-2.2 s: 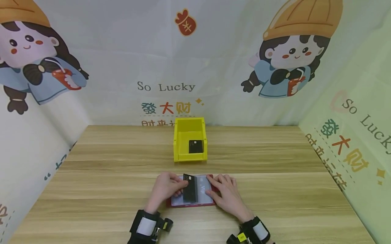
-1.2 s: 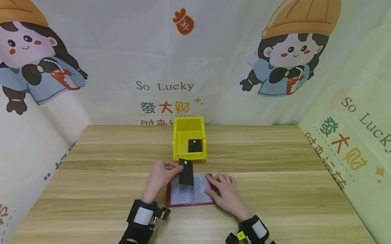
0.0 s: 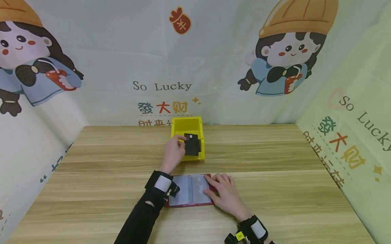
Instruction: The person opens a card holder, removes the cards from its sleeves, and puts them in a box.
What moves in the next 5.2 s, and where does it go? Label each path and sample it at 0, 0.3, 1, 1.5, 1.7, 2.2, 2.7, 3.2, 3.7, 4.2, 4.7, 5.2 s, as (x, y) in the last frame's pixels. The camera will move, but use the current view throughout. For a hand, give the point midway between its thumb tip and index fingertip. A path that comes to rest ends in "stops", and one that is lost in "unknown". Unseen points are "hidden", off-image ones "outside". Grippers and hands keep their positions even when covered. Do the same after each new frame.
left hand: (181, 140) (183, 139) (187, 142) (188, 146) (189, 147) (189, 148) (192, 146) (189, 167) (190, 178) (186, 179) stops

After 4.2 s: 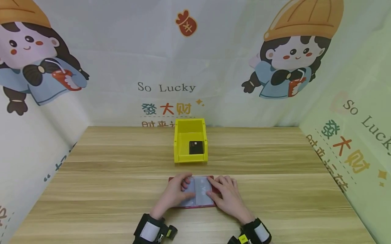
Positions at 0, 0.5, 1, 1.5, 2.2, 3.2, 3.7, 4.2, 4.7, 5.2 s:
left hand: (189, 180) (190, 182) (190, 182) (189, 181) (188, 178) (183, 178) (174, 178) (174, 181) (179, 183) (188, 182)
right hand: (202, 180) (202, 178) (199, 176) (201, 179) (199, 187) (190, 193) (186, 195) (191, 190) (202, 180) (201, 180)

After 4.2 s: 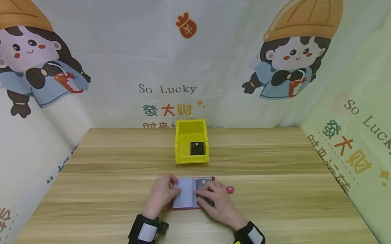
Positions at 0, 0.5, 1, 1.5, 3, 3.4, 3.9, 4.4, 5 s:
left hand: (175, 182) (181, 184) (189, 182) (189, 181) (190, 182) (190, 185) stops
right hand: (192, 191) (203, 181) stops

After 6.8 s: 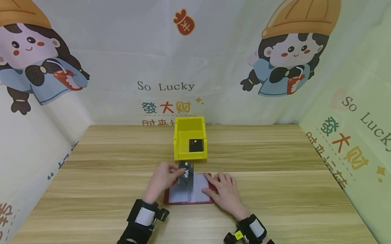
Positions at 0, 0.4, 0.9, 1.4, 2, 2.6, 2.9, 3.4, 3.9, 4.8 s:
black VIP card: (186, 174) (190, 160) (193, 147) (195, 143) stops
left hand: (180, 170) (183, 157) (186, 145) (187, 136) (191, 138) (192, 143) (193, 144) (194, 144) (194, 149) (188, 183)

